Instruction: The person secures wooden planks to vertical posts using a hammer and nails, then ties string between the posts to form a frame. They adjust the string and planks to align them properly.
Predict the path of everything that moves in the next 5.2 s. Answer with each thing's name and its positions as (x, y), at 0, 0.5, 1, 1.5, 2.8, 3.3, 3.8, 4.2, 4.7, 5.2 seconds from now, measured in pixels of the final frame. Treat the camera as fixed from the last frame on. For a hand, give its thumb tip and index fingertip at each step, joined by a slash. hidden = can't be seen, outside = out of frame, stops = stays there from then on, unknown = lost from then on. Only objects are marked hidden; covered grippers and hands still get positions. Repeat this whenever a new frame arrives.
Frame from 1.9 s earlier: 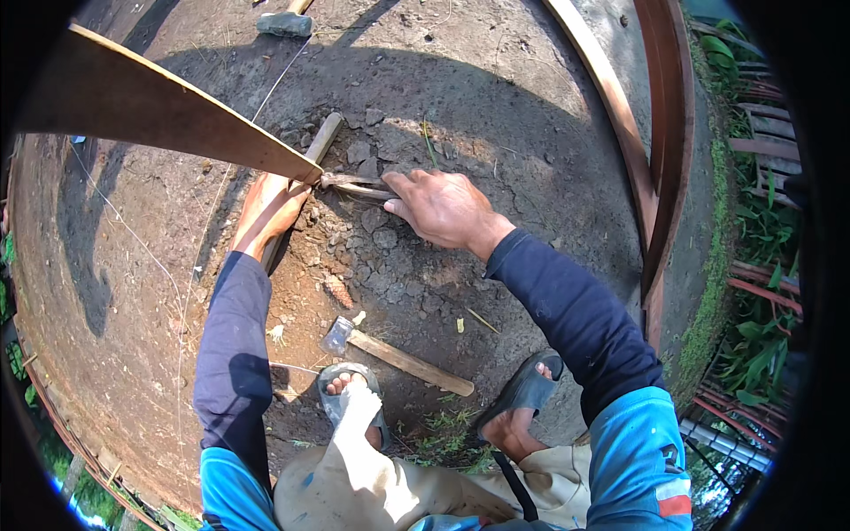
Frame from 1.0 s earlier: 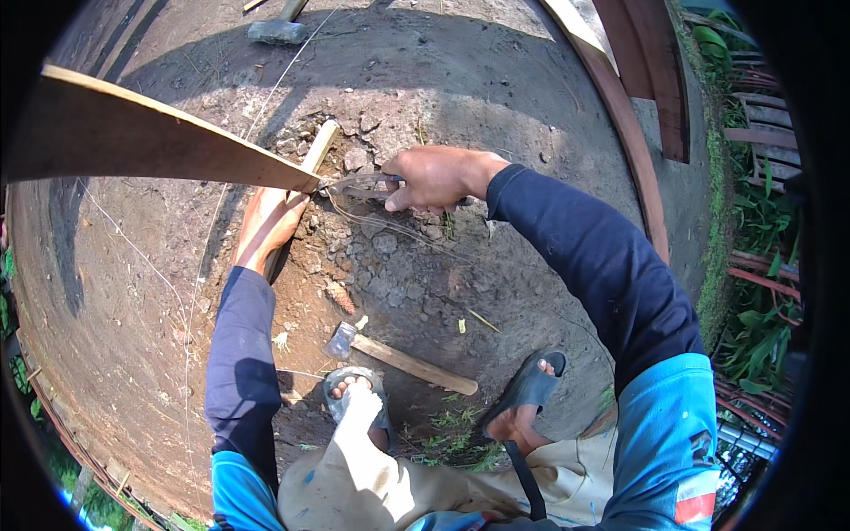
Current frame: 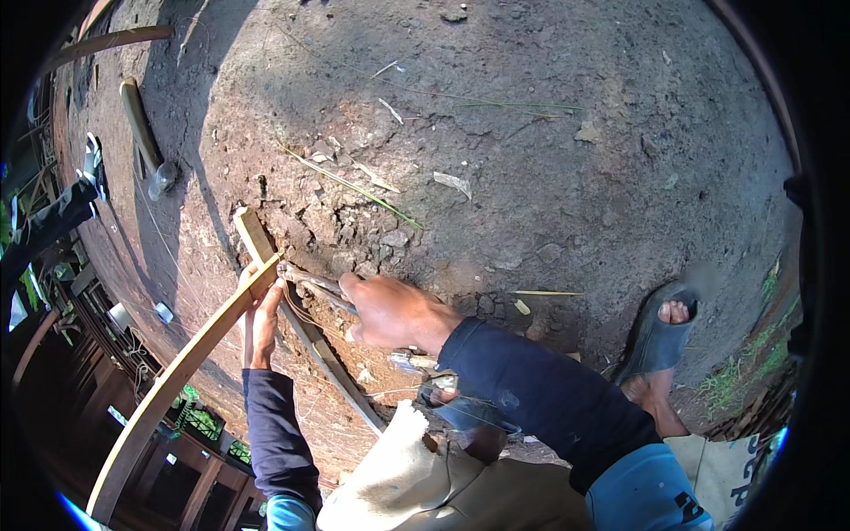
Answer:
metal pincers: (319, 287) (301, 283) (297, 286) (298, 286) (298, 232) (324, 247) (298, 253) (334, 269) (322, 250) (343, 275)
left hand: (277, 286)/(264, 265) (231, 289)/(243, 282) (242, 287)/(253, 282) (246, 288)/(256, 282) (292, 263)/(291, 252) (290, 263)/(288, 253) (292, 262)/(289, 250) (289, 261)/(284, 247) (289, 257)/(285, 244) (286, 255)/(286, 240)
right hand: (356, 333)/(360, 297) (330, 312)/(329, 297) (328, 310)/(326, 307) (334, 315)/(332, 307) (317, 185)/(287, 193) (358, 253)/(361, 229) (307, 260)/(341, 231) (333, 270)/(365, 276) (369, 265)/(343, 227) (360, 270)/(380, 291)

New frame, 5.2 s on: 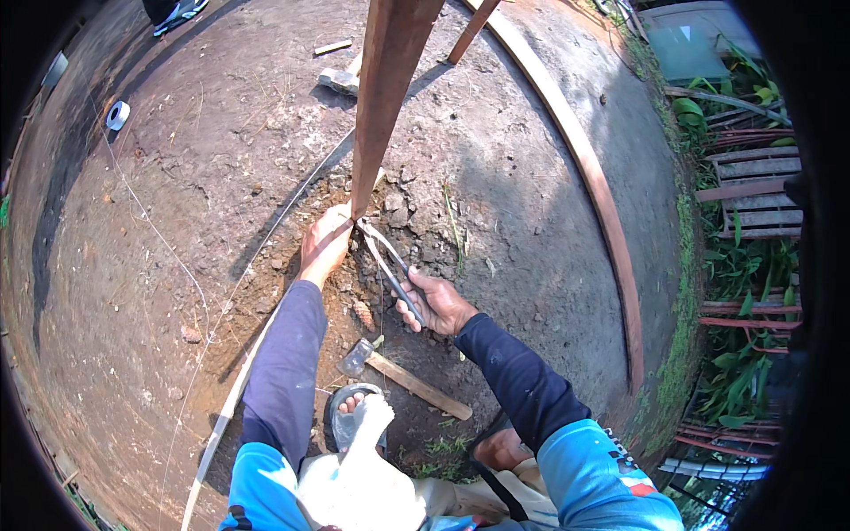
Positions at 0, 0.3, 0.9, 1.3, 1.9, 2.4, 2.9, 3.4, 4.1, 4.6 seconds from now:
metal pincers: (388, 263) (390, 255) (390, 261) (389, 262) (392, 264) (398, 252) (400, 265) (566, 232) (543, 237) (543, 237)
thin white string: (194, 281) (194, 281) (194, 281) (194, 281) (194, 281) (194, 281) (194, 281) (194, 281) (194, 281) (226, 320)
left hand: (349, 218)/(346, 210) (350, 218)/(346, 210) (349, 220)/(344, 210) (351, 214)/(348, 209) (351, 221)/(347, 211) (352, 227)/(344, 212) (347, 230)/(338, 212) (329, 272)/(315, 238) (312, 406)/(284, 391) (312, 366)/(307, 374)
right hand: (408, 268)/(402, 290) (409, 292)/(427, 267) (414, 266)/(405, 284) (390, 305)/(399, 280) (415, 267)/(406, 285) (424, 286)/(436, 252) (424, 274)/(416, 291) (565, 265)/(574, 266) (482, 276)/(476, 258) (480, 374)/(464, 347)

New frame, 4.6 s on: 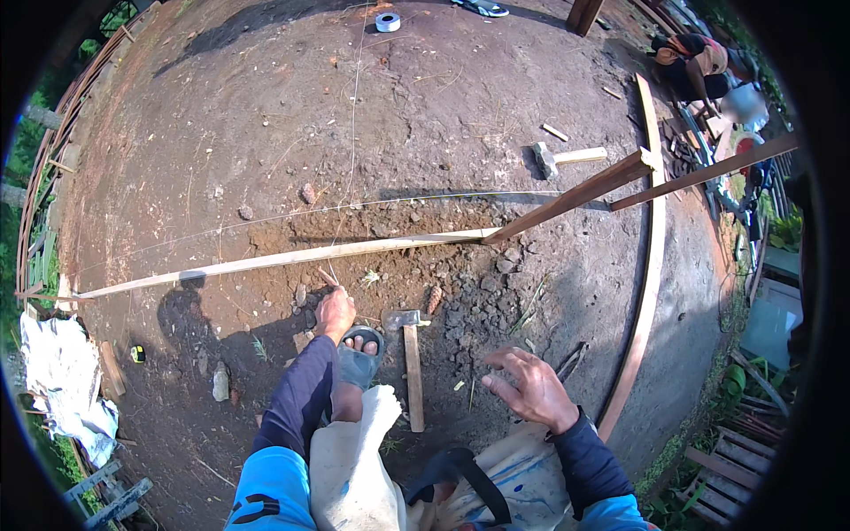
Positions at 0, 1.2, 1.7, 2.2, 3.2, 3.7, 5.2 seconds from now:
thin white string: (344, 212) (342, 201) (394, 150) (404, 178) (481, 133) (461, 181) (448, 225)
left hand: (355, 299)/(344, 301) (369, 371)/(369, 361) (353, 315)/(354, 302) (280, 347)/(279, 339) (259, 382)/(240, 367) (287, 392)/(280, 380) (421, 303)/(429, 294)
right hand: (488, 384)/(491, 361) (354, 225)/(359, 228) (381, 179)/(369, 174) (399, 214)/(386, 208) (496, 184)/(477, 162) (463, 232)/(442, 221) (435, 320)/(427, 311)

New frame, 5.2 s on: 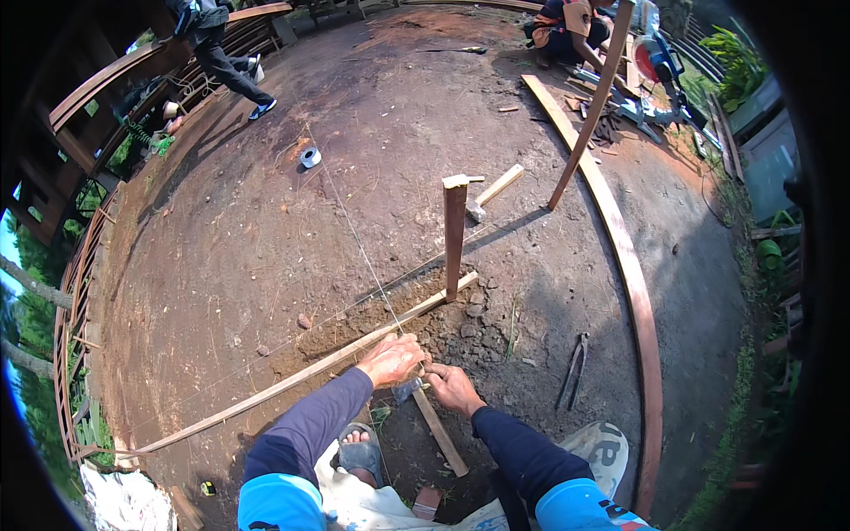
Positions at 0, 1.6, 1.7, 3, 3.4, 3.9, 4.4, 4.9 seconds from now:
metal pincers: (575, 368) (585, 361) (582, 360) (503, 389) (497, 379) (499, 405) (488, 417) (608, 364)
thin white string: (388, 303) (387, 296) (388, 297) (435, 273) (424, 255) (431, 259) (417, 272) (412, 262)
left hand: (414, 369)/(418, 360) (421, 354)/(420, 347) (420, 353)/(421, 346) (478, 411)/(486, 367) (481, 394)/(483, 382) (479, 388)/(473, 388) (449, 318)/(443, 320) (428, 332)/(427, 320)
right hand: (430, 377)/(423, 374) (580, 386)/(584, 392) (578, 381)/(578, 392) (486, 413)/(486, 422) (486, 407)/(488, 396) (497, 410)/(485, 415) (496, 443)/(493, 434) (585, 404)/(588, 381)

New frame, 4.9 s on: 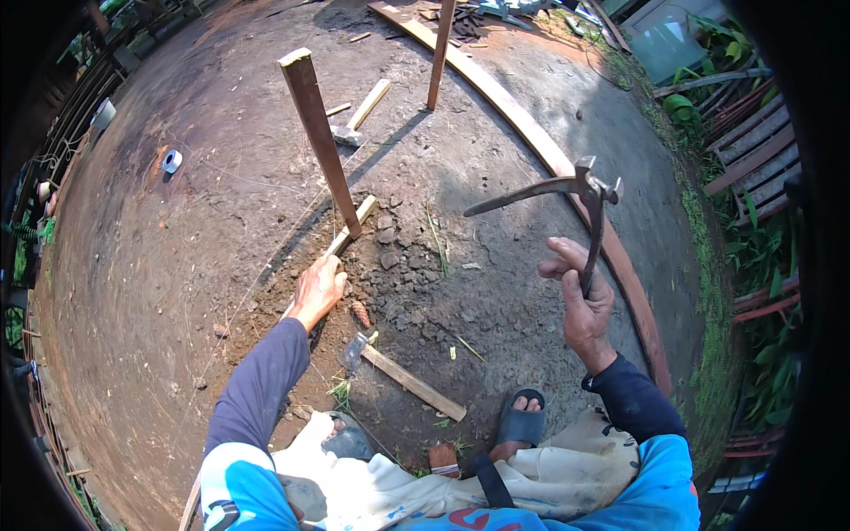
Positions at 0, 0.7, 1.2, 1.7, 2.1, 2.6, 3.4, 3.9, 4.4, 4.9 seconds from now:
metal pincers: (578, 206) (522, 135) (353, 310) (359, 329) (357, 328) (364, 329) (401, 315) (420, 309) (435, 289) (364, 305)
thin white string: (299, 212) (323, 256) (314, 294) (311, 305) (306, 300) (307, 294) (287, 265) (250, 261) (262, 257) (279, 261)
left hand: (347, 280)/(341, 268) (319, 312)/(314, 310) (361, 347)/(363, 341) (373, 362)/(370, 362) (375, 363)/(369, 364) (373, 358)/(366, 359) (336, 309)/(335, 301) (287, 289)/(285, 285) (307, 289)/(304, 285) (321, 293)/(320, 291)
right hand: (565, 277)/(554, 250) (490, 224)/(481, 175) (362, 339)/(361, 326) (378, 355)/(372, 341) (379, 356)/(374, 340) (383, 353)/(381, 345) (411, 340)/(417, 345) (433, 333)/(435, 333) (452, 317)/(450, 305) (388, 332)/(379, 311)

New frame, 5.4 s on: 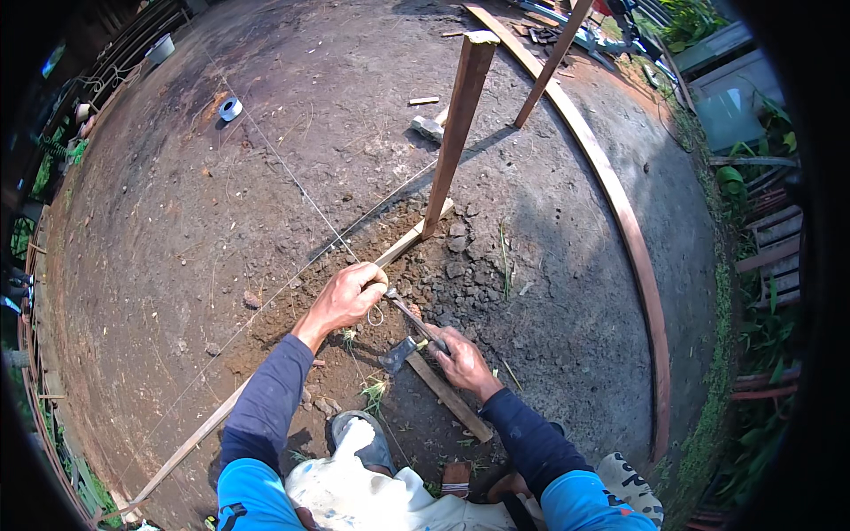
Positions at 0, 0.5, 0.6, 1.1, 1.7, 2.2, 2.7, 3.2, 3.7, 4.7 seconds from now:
metal pincers: (416, 320) (410, 321) (410, 320) (408, 330) (399, 340) (441, 324) (412, 302) (400, 318) (402, 324) (579, 308)
thin white string: (343, 243) (340, 246) (341, 246) (339, 252) (324, 246) (329, 246) (332, 246) (331, 246) (335, 250) (351, 250)
left hand: (382, 288)/(380, 285) (379, 289)/(375, 286) (378, 290)/(375, 286) (375, 297)/(372, 294) (362, 286)/(359, 285) (365, 286)/(359, 285) (367, 286)/(361, 287) (367, 287)/(361, 288) (369, 292)/(364, 292) (386, 283)/(382, 280)
right hand: (431, 351)/(427, 327) (424, 353)/(422, 330) (422, 353)/(421, 333) (410, 361)/(416, 359) (418, 368)/(425, 365) (446, 352)/(446, 350) (429, 333)/(428, 307) (419, 346)/(416, 322) (406, 354)/(421, 350) (566, 302)/(575, 295)

